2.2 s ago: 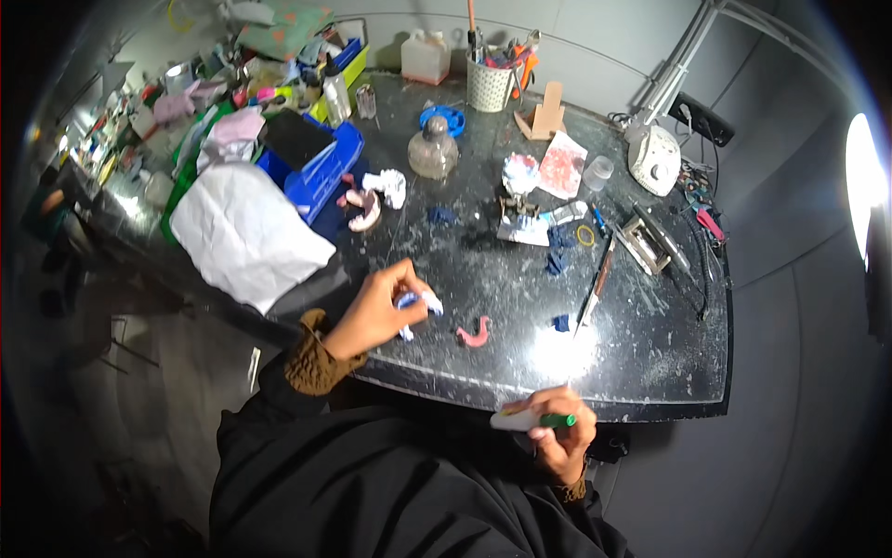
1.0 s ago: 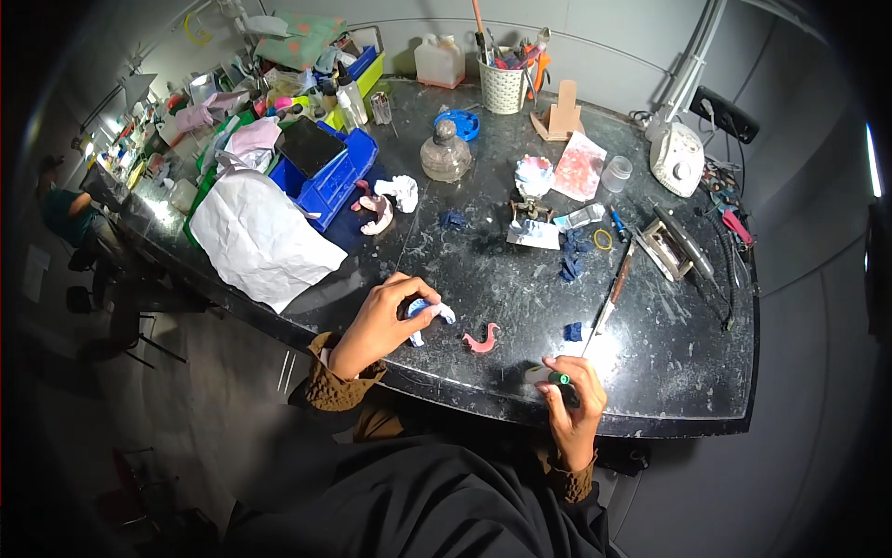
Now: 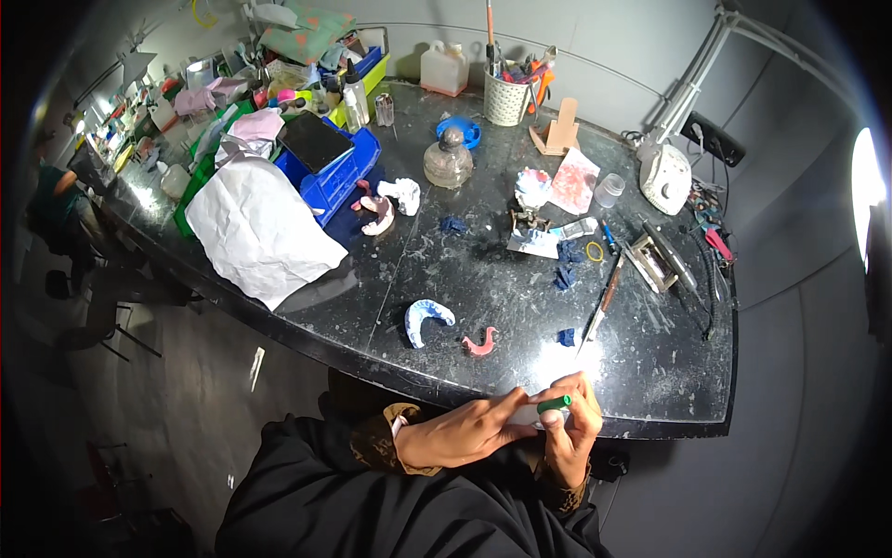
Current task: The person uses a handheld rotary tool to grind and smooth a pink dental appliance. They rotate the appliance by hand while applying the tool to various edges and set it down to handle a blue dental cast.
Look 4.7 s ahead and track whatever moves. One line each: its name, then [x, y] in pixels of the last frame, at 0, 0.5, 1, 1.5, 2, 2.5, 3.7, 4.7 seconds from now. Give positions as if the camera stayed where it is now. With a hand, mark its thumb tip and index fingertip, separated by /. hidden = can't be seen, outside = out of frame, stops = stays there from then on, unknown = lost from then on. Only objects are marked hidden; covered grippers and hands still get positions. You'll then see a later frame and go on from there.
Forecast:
blue dental cast: [422, 314] [422, 314] [422, 314] [422, 314] [423, 315] [418, 309] [467, 375] [455, 364]
small white glue bottle: [527, 414] [524, 407] [530, 387] [502, 293] [487, 287] [527, 300] [544, 279] [544, 279]
green bottle cap: [553, 405] [581, 349] [557, 337] stops
left hand: [525, 435]/[535, 400] [525, 423]/[533, 416] [510, 411]/[532, 359] [425, 363]/[434, 288] [427, 357]/[432, 291] [427, 351]/[423, 282] [496, 428]/[481, 336] [481, 402]/[464, 330]
right hand: [528, 414]/[538, 398] [569, 358]/[566, 346] [517, 403]/[523, 381] [534, 306]/[524, 281] [527, 303]/[509, 272] [543, 313]/[541, 290] [506, 370]/[507, 351] [491, 356]/[487, 344]

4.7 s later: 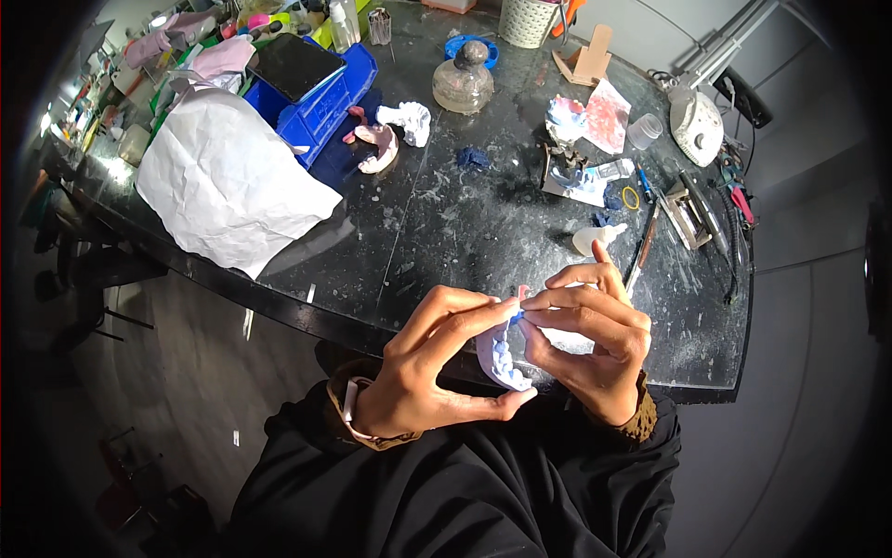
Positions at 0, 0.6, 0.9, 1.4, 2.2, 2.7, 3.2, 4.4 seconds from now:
blue dental cast: [498, 350] [398, 286] [395, 287] [402, 303] [418, 346] [419, 357] [417, 349] [452, 358]
left hand: [524, 388]/[508, 305] [429, 332]/[405, 260] [424, 339]/[405, 260] [448, 364]/[415, 272] [479, 411]/[434, 306] [484, 426]/[432, 306] [489, 406]/[421, 294] [499, 419]/[455, 326]
right hand: [533, 330]/[533, 320] [514, 258]/[511, 248] [507, 246]/[504, 235] [496, 283]/[491, 265] [477, 329]/[476, 309] [479, 333]/[466, 315] [480, 327]/[460, 309] [505, 352]/[498, 326]

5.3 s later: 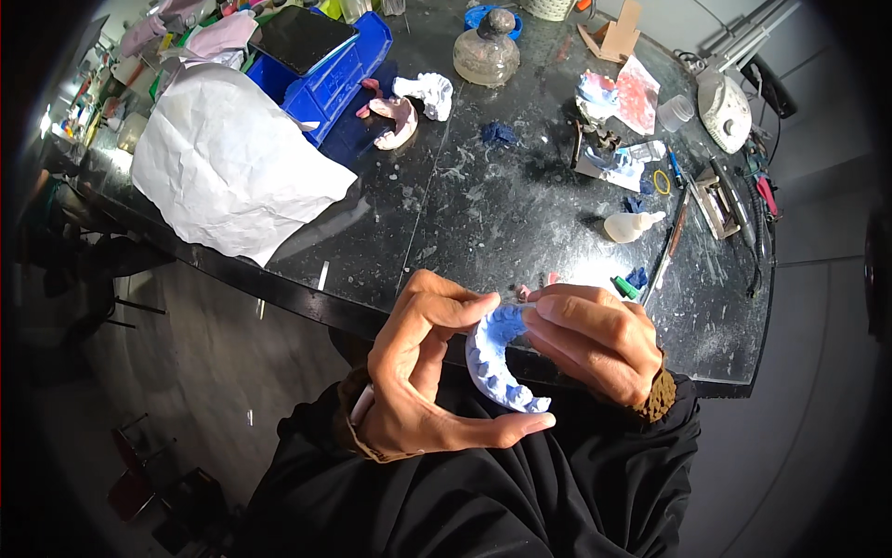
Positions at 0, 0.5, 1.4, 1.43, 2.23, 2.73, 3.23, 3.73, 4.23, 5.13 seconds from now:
blue dental cast: [489, 357] [500, 370] [496, 363] [494, 358] [503, 373] [512, 367] [520, 350] [515, 369] [524, 388] [402, 259]
left hand: [538, 425]/[492, 310] [510, 393]/[497, 337] [502, 377]/[481, 356] [496, 368]/[477, 343] [514, 382]/[483, 375] [523, 375]/[504, 367] [524, 424]/[539, 308] [516, 453]/[523, 317] [528, 464]/[534, 331] [428, 292]/[394, 239]
right hand: [546, 343]/[536, 312] [527, 368]/[544, 385] [502, 372]/[524, 381] [502, 366]/[514, 375] [521, 401]/[615, 252] [533, 383]/[607, 256] [555, 339]/[600, 220] [541, 382]/[632, 258] [538, 383]/[702, 281] [642, 346]/[612, 325]

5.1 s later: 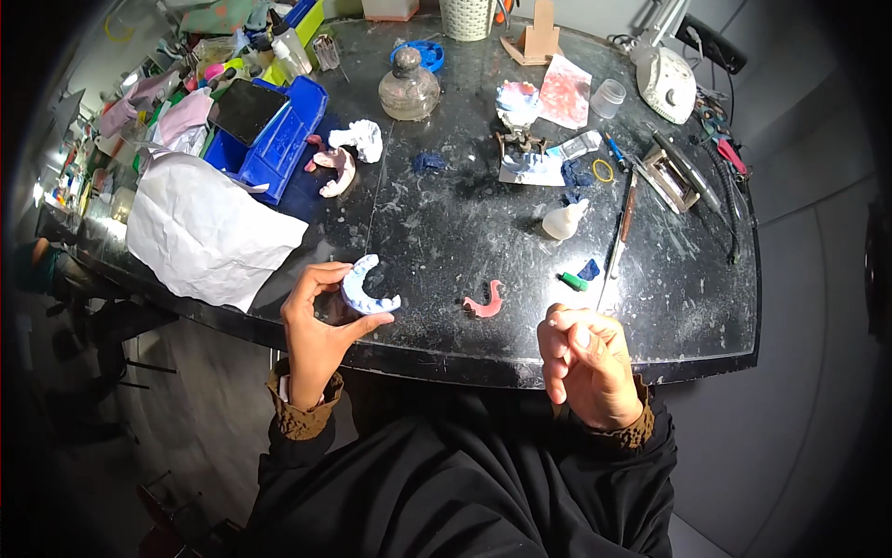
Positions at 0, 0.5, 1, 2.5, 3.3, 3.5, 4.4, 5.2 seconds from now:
pink dental appliance: [486, 304] [486, 304] [486, 304] [517, 343] [529, 427] [548, 430] [610, 420] [655, 345]
black handheld rotary tool: [679, 159] [679, 159] [679, 159] [679, 159] hidden hidden [729, 185] [715, 331]
metal grinding bur: hidden hidden hidden hidden hidden hidden [724, 144] [728, 336]
left hand: [387, 316]/[348, 273] [462, 392]/[449, 358] [500, 422]/[485, 408] [496, 354]/[513, 340] [494, 440]/[513, 428] [514, 447]/[529, 427] [578, 429]/[601, 432] [646, 362]/[636, 327]
right hand: [578, 334]/[542, 319] [525, 378]/[496, 364] [486, 436]/[489, 417] [644, 324]/[620, 332] [671, 162]/[667, 127] [686, 164]/[685, 124] [707, 178]/[706, 169] [645, 348]/[659, 331]

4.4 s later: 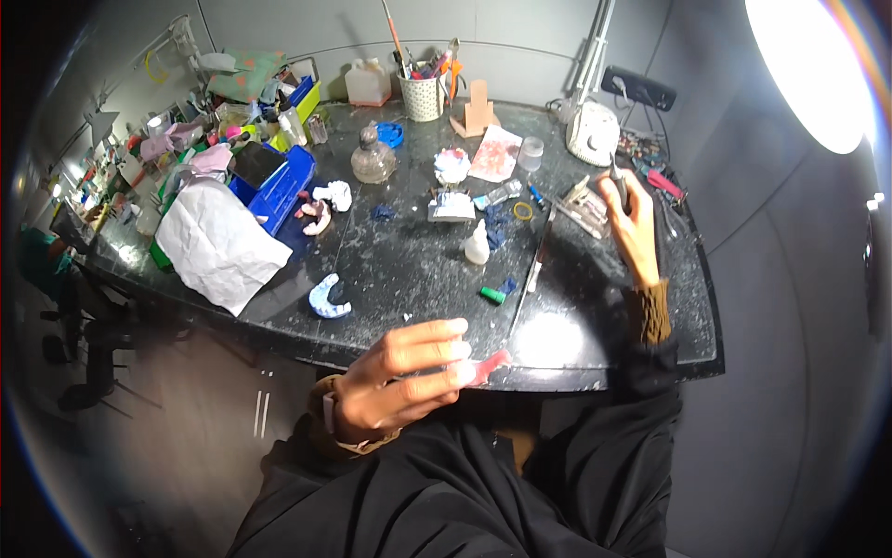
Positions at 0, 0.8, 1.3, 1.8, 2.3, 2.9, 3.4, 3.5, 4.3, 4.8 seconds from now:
pink dental appliance: [485, 368] [528, 311] [514, 291] stops
black handheld rotary tool: [622, 191] [598, 301] [554, 303] [541, 313] [546, 311] [548, 317] [549, 322] [549, 317] [548, 309] [599, 284]
metal grinding bur: [613, 159] [610, 298] [541, 320] [527, 334] [530, 334] [530, 340] [527, 352] [530, 343] [529, 332] [595, 297]
left hand: [463, 384]/[467, 368] [517, 322]/[499, 291] [498, 291]/[507, 273] [501, 290]/[509, 273] [504, 299]/[510, 280] [502, 299]/[510, 282] [505, 299]/[512, 282] [503, 299]/[512, 282] [505, 300]/[516, 280] [502, 305]/[511, 293]
right hand: [601, 192]/[603, 186] [527, 320]/[534, 302] [510, 332]/[546, 299] [504, 332]/[536, 300] [507, 336]/[543, 300] [507, 335]/[543, 301] [510, 337]/[545, 301] [511, 330]/[546, 300] [510, 327]/[548, 298] [557, 290]/[587, 271]

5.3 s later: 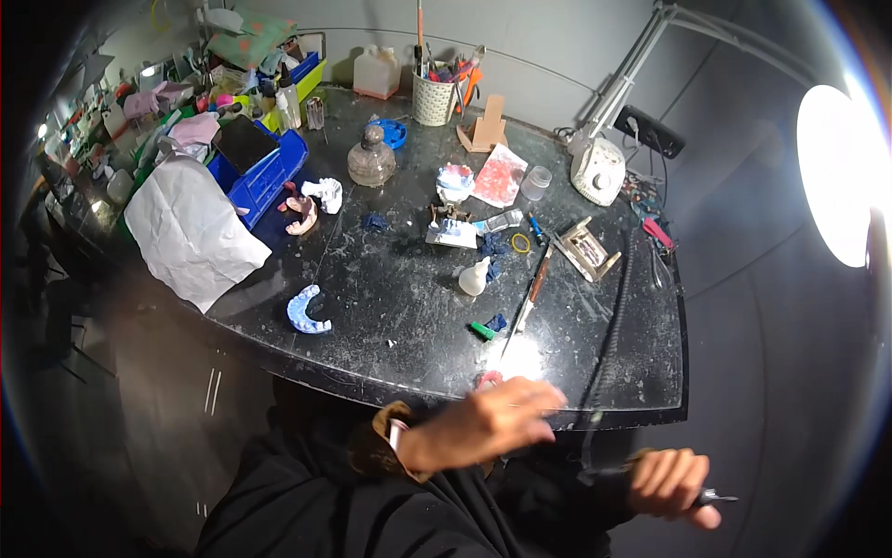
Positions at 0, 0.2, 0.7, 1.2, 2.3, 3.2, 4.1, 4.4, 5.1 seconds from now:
black handheld rotary tool: [683, 494] [588, 495] [578, 472] [565, 455] [579, 409] [580, 399] [580, 386] [582, 393] [548, 400]
metal grinding bur: [728, 498] [639, 499] [648, 455] hidden hidden hidden hidden hidden hidden
thin metal bur: hidden hidden hidden hidden hidden hidden hidden [643, 325] [609, 337]
left hand: [543, 441]/[556, 411] [557, 515]/[565, 502] [554, 489]/[549, 484] [556, 486]/[525, 483] [588, 453]/[556, 448] [589, 445]/[558, 443] [584, 440]/[550, 439] [581, 445]/[567, 440] [545, 439]/[525, 435]
right hand: [715, 511]/[670, 505] [623, 533]/[598, 509] [645, 461]/[609, 469] [618, 245]/[616, 245] [598, 255]/[597, 252] [584, 263]/[580, 254] [657, 224]/[650, 224] [662, 297]/[656, 287] [620, 312]/[627, 298]

